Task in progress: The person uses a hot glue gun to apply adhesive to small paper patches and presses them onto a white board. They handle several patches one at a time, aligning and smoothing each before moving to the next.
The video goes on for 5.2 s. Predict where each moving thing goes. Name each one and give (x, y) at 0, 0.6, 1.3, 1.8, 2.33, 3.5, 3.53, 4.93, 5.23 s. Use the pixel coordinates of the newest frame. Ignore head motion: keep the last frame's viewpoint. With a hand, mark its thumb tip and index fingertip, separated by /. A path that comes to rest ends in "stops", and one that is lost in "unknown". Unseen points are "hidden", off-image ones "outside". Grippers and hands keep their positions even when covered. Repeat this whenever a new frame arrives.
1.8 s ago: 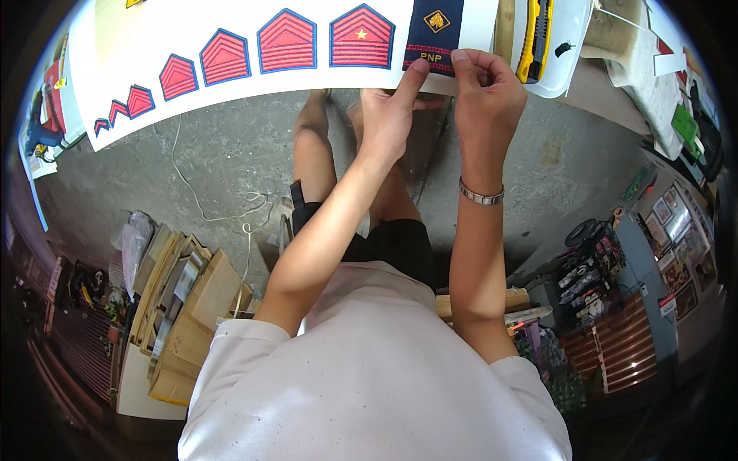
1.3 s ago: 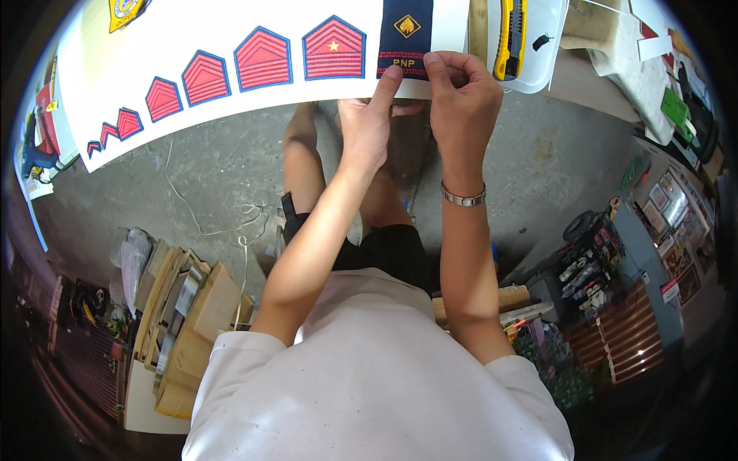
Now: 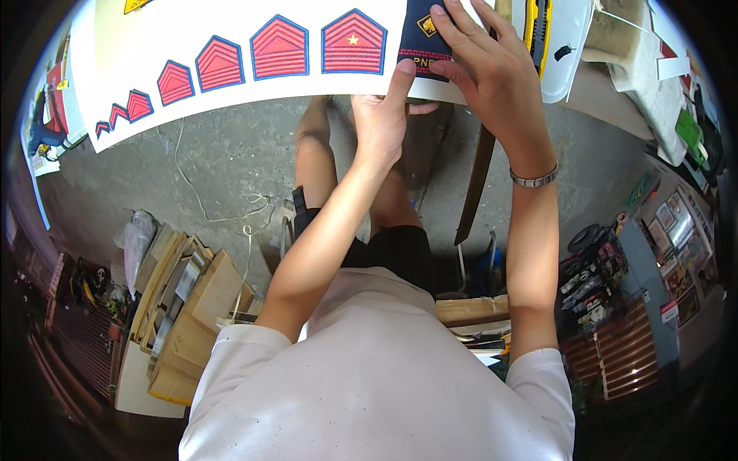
left hand: (405, 61)/(407, 51) (411, 57)/(419, 51) (411, 56)/(417, 53) (409, 57)/(406, 47) (411, 58)/(411, 48) (398, 69)/(414, 12) (397, 67)/(414, 11) (410, 7)/(390, 8) outside
right hand: (443, 66)/(442, 15) (450, 63)/(449, 22) (433, 46)/(410, 6) (435, 48)/(412, 9) (430, 53)/(408, 15) (434, 66)/(437, 19) (434, 64)/(438, 18) (449, 21)/(454, 32) (452, 12)/(461, 21)

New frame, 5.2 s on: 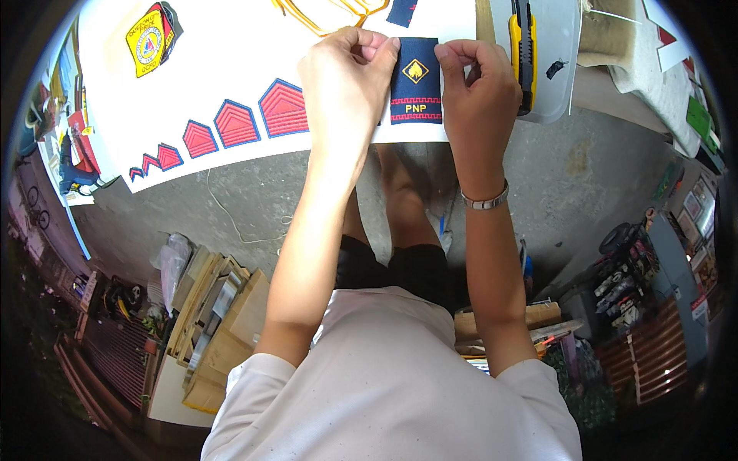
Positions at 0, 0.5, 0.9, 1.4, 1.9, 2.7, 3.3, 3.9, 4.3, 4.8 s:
left hand: (396, 42)/(378, 42) (363, 49)/(347, 40) (361, 56)/(396, 44) (384, 46)/(409, 53) (387, 47)/(412, 57) (390, 68)/(401, 56) (389, 65)/(397, 59) (390, 52)/(399, 56) (389, 65)/(395, 54) (389, 60)/(398, 47)
right hand: (436, 50)/(447, 57) (452, 54)/(463, 58) (391, 121)/(406, 105) (386, 95)/(389, 66) (384, 105)/(385, 78) (384, 111)/(380, 77) (392, 116)/(394, 91) (387, 122)/(383, 86) stops

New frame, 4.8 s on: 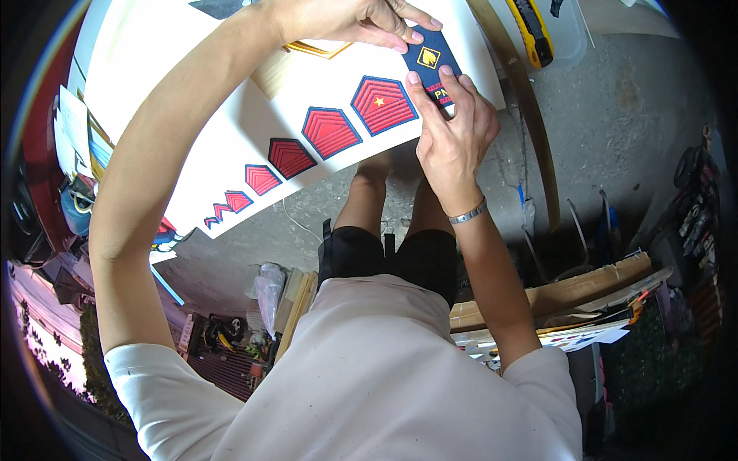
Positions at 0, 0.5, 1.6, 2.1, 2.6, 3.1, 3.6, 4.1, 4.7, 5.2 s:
left hand: (399, 57)/(404, 41) (399, 55)/(408, 41) (395, 57)/(412, 39) (384, 46)/(394, 17) (402, 61)/(428, 36) (302, 84)/(304, 50) (321, 203)/(326, 199) (306, 182)/(325, 173) (302, 173)/(328, 160) (348, 189)/(342, 186)
right hand: (427, 114)/(408, 81) (426, 109)/(415, 87) (423, 133)/(423, 104) (449, 155)/(461, 120) (417, 143)/(420, 105) (474, 197)/(490, 167) (498, 139)/(514, 105) (381, 50)/outside (373, 58)/outside (434, 83)/(461, 19)

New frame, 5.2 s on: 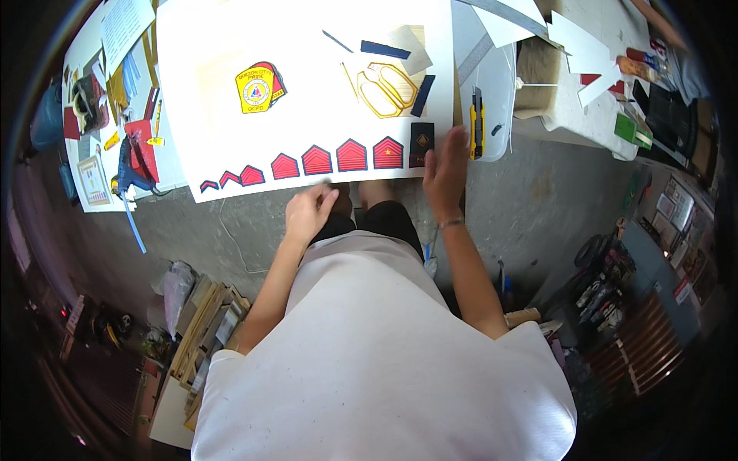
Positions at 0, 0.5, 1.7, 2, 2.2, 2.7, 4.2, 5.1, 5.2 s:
navy fabric strip: (423, 96) (423, 96) (418, 97) (414, 73) (428, 63) (485, 126) (598, 96) stops
navy fabric strip: (385, 50) (385, 50) (392, 52) (388, 38) (360, 42) hidden (598, 97) stops
gray paper scrap: (409, 48) (409, 48) (409, 48) (409, 43) (417, 42) (502, 98) (591, 95) stops
left hand: (340, 196)/(333, 194) (407, 153)/(427, 131) (383, 50)/(384, 42) (381, 42)/(374, 39) (366, 42)/(358, 39) (479, 105)/(486, 99) (393, 127)/(420, 114) (393, 170)/(404, 138) (391, 187)/(403, 154)
right hand: (417, 152)/(446, 126) (391, 186)/(410, 158) (426, 82)/(434, 74) (412, 56)/(419, 46) (424, 56)/(431, 50) (496, 110)/(497, 107) (391, 161)/(404, 136) (401, 197)/(414, 177) (411, 201)/(426, 185)

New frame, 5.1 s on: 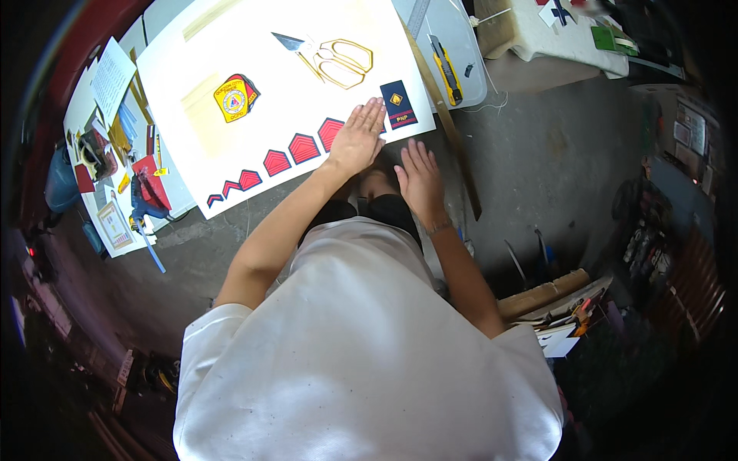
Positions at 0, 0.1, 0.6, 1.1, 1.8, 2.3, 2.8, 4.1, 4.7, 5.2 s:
translucent glue stick: (151, 250) (151, 250) (151, 250) (151, 250) (151, 250) (151, 250) (151, 250) (147, 234) (130, 273) (138, 276)
left hand: (382, 141)/(381, 107) (386, 160)/(387, 123) (377, 124)/(389, 100) (375, 109)/(399, 87) (275, 250)/(276, 242) (277, 276)/(284, 273) (278, 291)/(285, 289) (151, 191)/(160, 199) (130, 266)/(125, 259) (109, 275)/(115, 273)
right hand: (398, 166)/(406, 144) (410, 168)/(420, 148) (390, 154)/(403, 126) (391, 154)/(398, 126) (417, 215)/(426, 216) (227, 429)/(227, 431) (130, 335)/(131, 338) (155, 235)/(164, 237) (142, 274)/(150, 270) (144, 281)/(150, 281)

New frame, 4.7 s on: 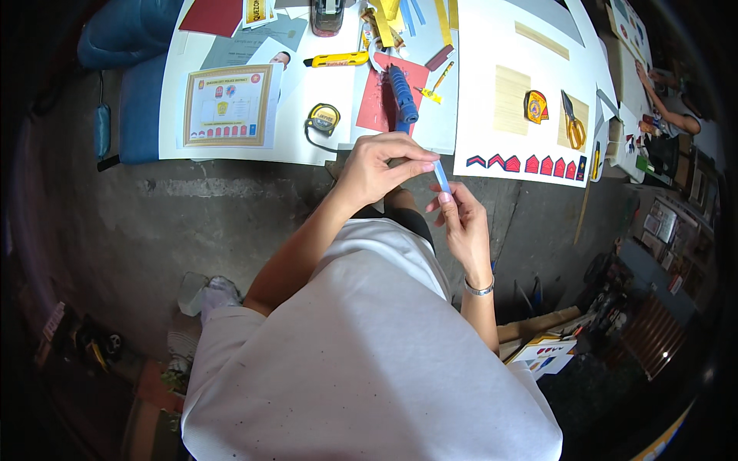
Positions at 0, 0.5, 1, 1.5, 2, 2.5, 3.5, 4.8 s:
translucent glue stick: (442, 177) (450, 189) (420, 110) (428, 110) (428, 110) (428, 110) hidden (327, 147)
small red chevron patch: (512, 164) (512, 164) (512, 164) (512, 164) (512, 165) (445, 173) (278, 197) hidden
left hand: (424, 167)/(434, 152) (257, 161)/(266, 164) (220, 286)/(219, 288) (274, 254)/(278, 257) (302, 211)/(301, 216) (435, 187)/(440, 161) (277, 202)/(274, 201) (325, 115)/(343, 107)
right hand: (440, 190)/(432, 191) (446, 201)/(436, 205) (422, 118)/(427, 111) (493, 157)/(496, 156) (510, 166)/(517, 169) (443, 165)/(436, 161) (438, 175)/(440, 175) (386, 119)/(404, 113)

